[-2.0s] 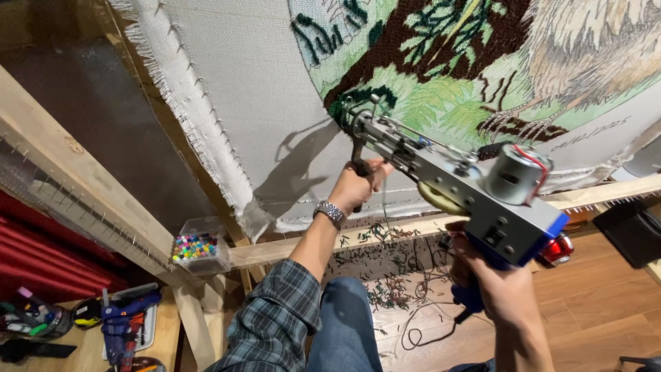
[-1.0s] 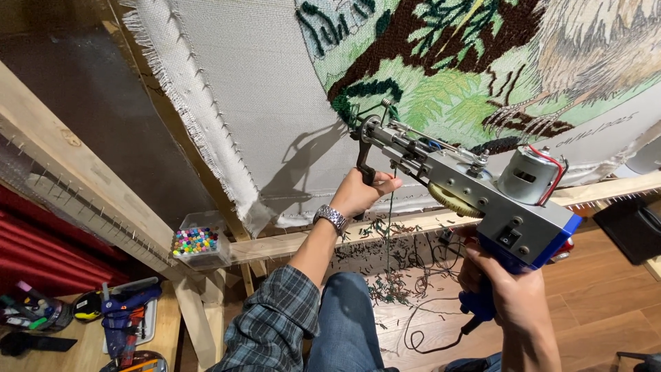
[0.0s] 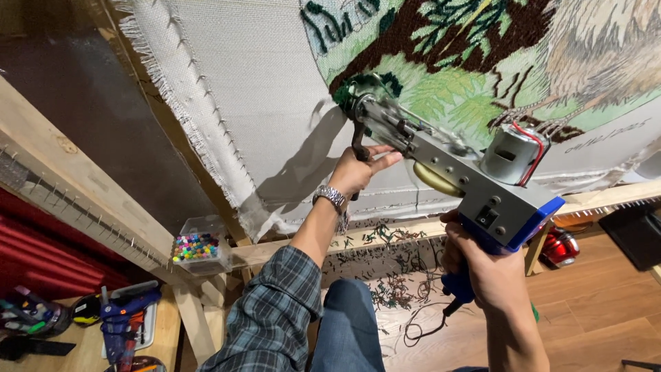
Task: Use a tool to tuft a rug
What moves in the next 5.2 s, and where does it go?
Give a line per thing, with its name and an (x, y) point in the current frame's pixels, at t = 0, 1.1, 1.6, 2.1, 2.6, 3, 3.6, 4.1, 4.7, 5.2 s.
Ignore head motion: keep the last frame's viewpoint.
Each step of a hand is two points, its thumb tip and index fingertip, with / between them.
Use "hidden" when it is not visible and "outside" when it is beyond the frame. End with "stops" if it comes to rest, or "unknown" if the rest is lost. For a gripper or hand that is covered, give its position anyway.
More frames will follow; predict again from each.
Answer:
silver and blue tufting gun: (465, 178) (502, 225) (503, 222) (491, 211) (465, 188) (471, 187) (492, 212) (508, 234) (488, 216) (483, 212)
left hand: (401, 154)/(392, 151) (421, 197)/(412, 184) (419, 203)/(414, 203) (417, 199)/(412, 186) (405, 171)/(398, 168) (409, 167)/(406, 160) (413, 181)/(419, 183) (429, 202)/(421, 210) (419, 198)/(417, 194) (417, 193)/(414, 188)
right hand: (450, 227)/(443, 221) (490, 278)/(476, 257) (490, 276)/(477, 255) (479, 264)/(467, 247) (451, 236)/(444, 228) (454, 235)/(449, 231) (479, 264)/(493, 277) (495, 288)/(487, 266) (481, 270)/(469, 251) (474, 263)/(464, 243)

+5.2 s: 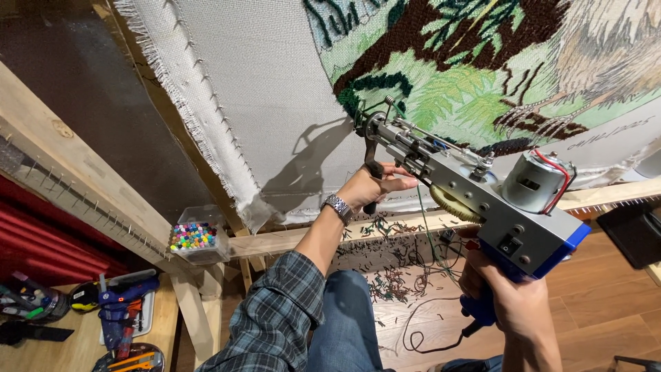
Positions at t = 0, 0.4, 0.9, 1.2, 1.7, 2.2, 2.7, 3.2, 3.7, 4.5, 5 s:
silver and blue tufting gun: (480, 202) (464, 184) (477, 181) (492, 200) (514, 231) (523, 236) (519, 233) (503, 228) (501, 224) (476, 199) (469, 192)
left hand: (414, 182)/(411, 178) (405, 165)/(399, 164) (410, 158)/(410, 153) (413, 176)/(399, 157) (429, 198)/(412, 213) (344, 132)/(362, 140) (379, 198)/(387, 189) (417, 201)/(419, 194) (412, 209)/(407, 210) (410, 189)/(406, 185) (406, 176)/(401, 167)
right hand: (470, 252)/(461, 233) (450, 230)/(447, 228) (459, 229)/(454, 225) (480, 255)/(476, 243) (505, 284)/(493, 266) (505, 288)/(499, 274) (503, 285)/(496, 265) (491, 280)/(484, 264) (490, 276)/(477, 255) (466, 258)/(456, 243) (453, 243)/(447, 237)

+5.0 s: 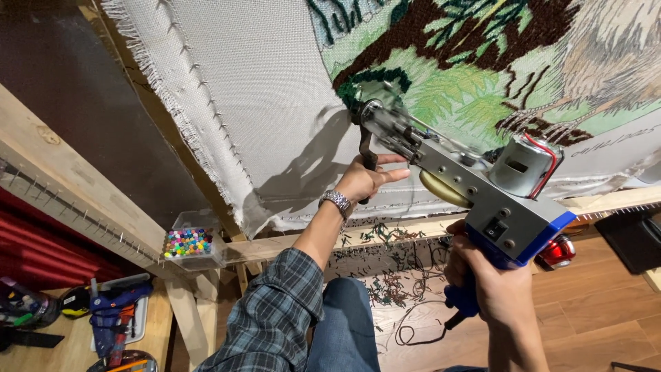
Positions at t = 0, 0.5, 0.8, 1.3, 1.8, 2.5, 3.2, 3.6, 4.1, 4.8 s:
silver and blue tufting gun: (473, 188) (486, 189) (510, 217) (511, 232) (493, 220) (489, 232) (488, 229) (463, 200) (458, 189) (472, 192)
left hand: (409, 173)/(404, 163) (413, 167)/(406, 158) (412, 182)/(417, 183) (417, 206)/(421, 209) (407, 206)/(412, 207) (415, 206)/(415, 209) (410, 203)/(410, 202) (398, 179)/(395, 179) (390, 168)/(388, 161) (399, 168)/(387, 153)
right hand: (457, 239)/(451, 232) (467, 241)/(460, 228) (497, 278)/(483, 249) (499, 296)/(485, 267) (485, 281)/(473, 259) (479, 289)/(468, 270) (476, 285)/(465, 262) (455, 252)/(461, 261) (446, 239)/(440, 235) (463, 243)/(467, 243)

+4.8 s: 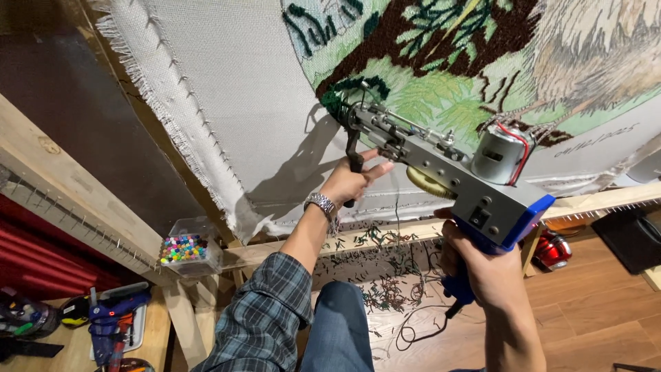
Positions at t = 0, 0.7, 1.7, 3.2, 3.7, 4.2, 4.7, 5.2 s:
silver and blue tufting gun: (456, 182) (494, 214) (451, 184) (497, 223) (483, 215) (473, 202) (456, 185) (467, 180)
left hand: (389, 164)/(379, 151) (405, 205)/(399, 209) (397, 175)/(395, 171) (412, 203)/(414, 207) (408, 204)/(406, 206) (404, 191)/(404, 195) (399, 172)/(393, 167) (402, 164)/(394, 153)
right hand: (447, 228)/(451, 228) (484, 266)/(474, 244) (444, 230)/(438, 228) (489, 279)/(480, 256) (477, 273)/(472, 261) (464, 256)/(459, 242) (446, 233)/(441, 230) (455, 231)/(449, 224)

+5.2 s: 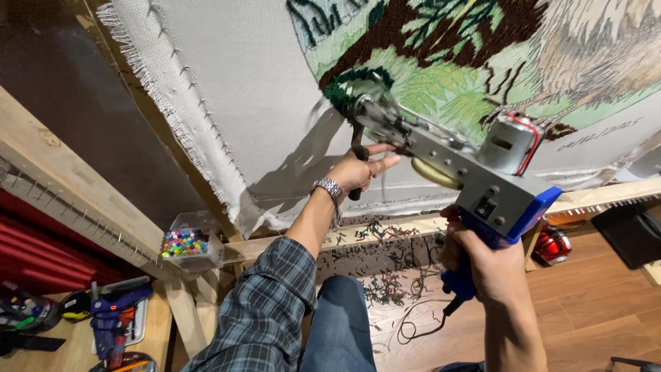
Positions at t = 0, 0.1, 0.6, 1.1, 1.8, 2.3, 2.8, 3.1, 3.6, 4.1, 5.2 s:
silver and blue tufting gun: (463, 174) (465, 177) (510, 214) (525, 225) (490, 211) (480, 200) (454, 180) (459, 176) (481, 204) (507, 227) (482, 205)
left hand: (399, 159)/(392, 148) (400, 158)/(385, 149) (412, 176)/(404, 162) (424, 198)/(424, 200) (413, 201)/(396, 212) (405, 193)/(405, 197) (394, 169)/(387, 162) (395, 165)/(380, 157) (388, 176)/(387, 173) (421, 200)/(415, 198) (391, 204)/(401, 206)
right hand: (450, 224)/(445, 217) (453, 230)/(450, 220) (494, 272)/(483, 246) (511, 286)/(499, 255) (482, 270)/(470, 251) (471, 257)/(460, 240) (442, 231)/(436, 227) (446, 230)/(440, 223) (470, 261)/(477, 262) (493, 289)/(482, 264) (472, 262)/(462, 246)

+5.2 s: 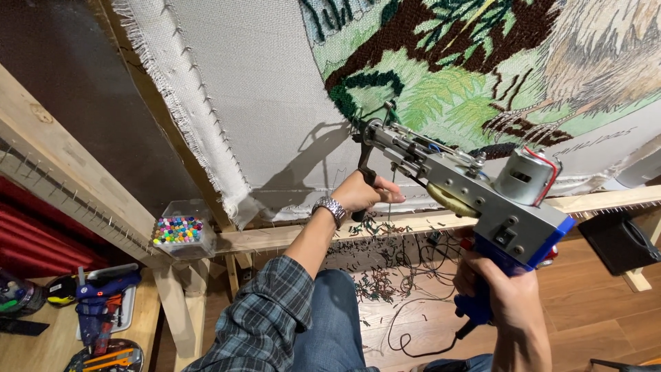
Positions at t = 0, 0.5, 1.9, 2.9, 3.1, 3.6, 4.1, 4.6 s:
silver and blue tufting gun: (478, 198) (451, 183) (493, 244) (499, 249) (496, 250) (482, 253) (501, 250) (493, 240)
left hand: (388, 195)/(398, 198) (397, 174)/(395, 159) (375, 186)/(377, 166) (328, 119)/(327, 118) (341, 155)/(340, 151) (403, 221)/(396, 211) (413, 216)/(402, 224) (409, 198)/(399, 195)
right hand: (467, 253)/(458, 238) (441, 230)/(439, 225) (487, 286)/(490, 279) (490, 290)/(499, 285) (487, 291)/(499, 282) (475, 295)/(488, 307) (485, 293)/(484, 282) (477, 282)/(479, 278)

